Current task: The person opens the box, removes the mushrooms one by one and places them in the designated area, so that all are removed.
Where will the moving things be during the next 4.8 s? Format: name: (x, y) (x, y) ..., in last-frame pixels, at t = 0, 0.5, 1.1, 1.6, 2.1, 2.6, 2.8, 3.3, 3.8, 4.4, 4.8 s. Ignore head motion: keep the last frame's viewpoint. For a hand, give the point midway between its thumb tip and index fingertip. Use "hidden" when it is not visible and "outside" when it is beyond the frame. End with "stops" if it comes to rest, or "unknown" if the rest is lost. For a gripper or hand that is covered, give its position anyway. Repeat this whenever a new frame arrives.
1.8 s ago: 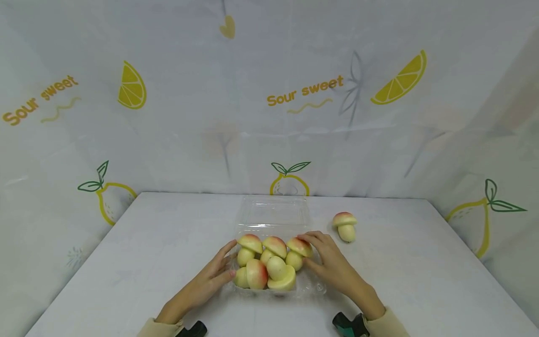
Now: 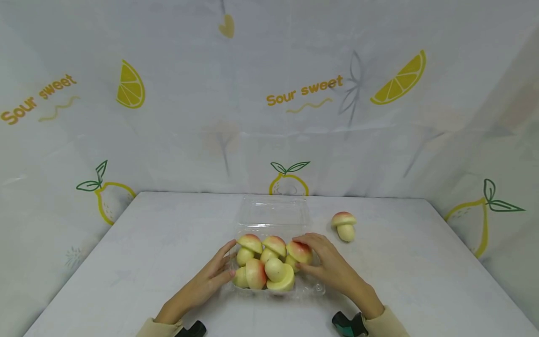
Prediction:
yellow toy mushroom with red cap: (298, 255) (303, 245) (315, 238) (325, 230) (336, 226) (348, 224) (352, 225) (367, 222) (376, 221) stops
right hand: (301, 254) (307, 244) (314, 235) (327, 227) (338, 223) (352, 220) (356, 219) (370, 218) (384, 215) (385, 217) (383, 223)

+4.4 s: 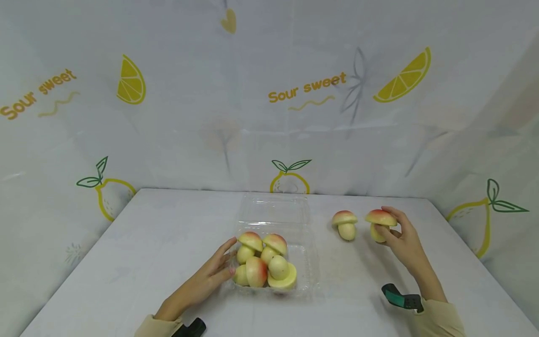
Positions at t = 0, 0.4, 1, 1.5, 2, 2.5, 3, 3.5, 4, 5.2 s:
right hand: (387, 216) (385, 222) (387, 226) (385, 228) (386, 230) (384, 227) (384, 226) (388, 223) (383, 221) (351, 225)

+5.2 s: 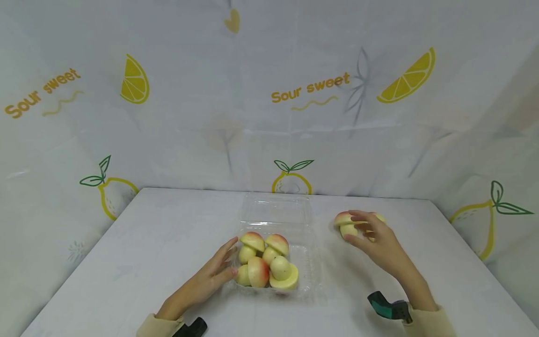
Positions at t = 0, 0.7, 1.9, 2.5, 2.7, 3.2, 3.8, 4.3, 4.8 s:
right hand: (353, 225) (328, 236) (296, 260) (288, 268) (288, 268) (290, 270) (289, 272) (292, 270) (292, 269)

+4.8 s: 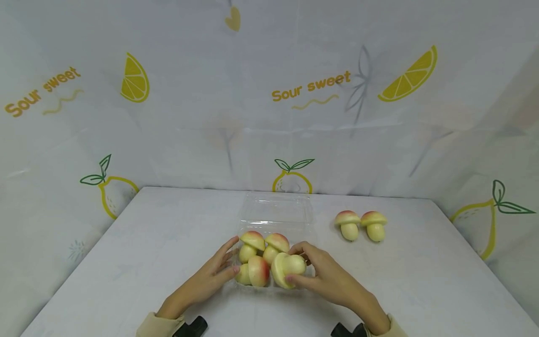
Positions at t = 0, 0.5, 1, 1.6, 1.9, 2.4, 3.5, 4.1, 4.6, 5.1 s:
yellow toy mushroom with red cap: (289, 270) (297, 270) (299, 272) (302, 266) (306, 256) (322, 238) (358, 221) (377, 218) (394, 216) (400, 217)
right hand: (293, 268) (300, 269) (303, 274) (305, 268) (309, 257) (324, 237) (363, 219) (382, 216) (399, 212) (403, 213)

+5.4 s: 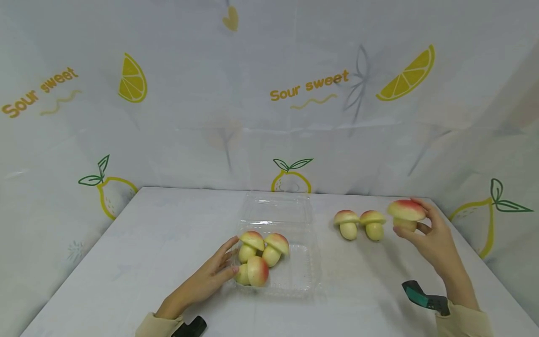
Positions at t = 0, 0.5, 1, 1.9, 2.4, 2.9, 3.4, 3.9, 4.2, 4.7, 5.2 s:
yellow toy mushroom with red cap: (406, 214) (408, 218) (409, 223) (405, 231) (402, 228) stops
right hand: (410, 213) (419, 218) (423, 223) (418, 232) (417, 231) (416, 230) (417, 229) (417, 227) (414, 223) (403, 218) (387, 216)

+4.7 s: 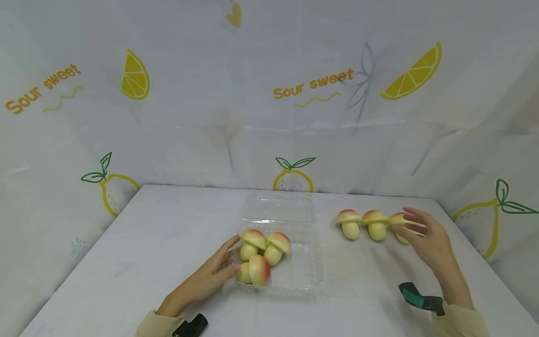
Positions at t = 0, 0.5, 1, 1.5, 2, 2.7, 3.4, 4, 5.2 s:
right hand: (406, 219) (390, 217) (377, 218) (365, 219) (350, 223) (324, 235) (302, 250) (296, 254) (288, 249)

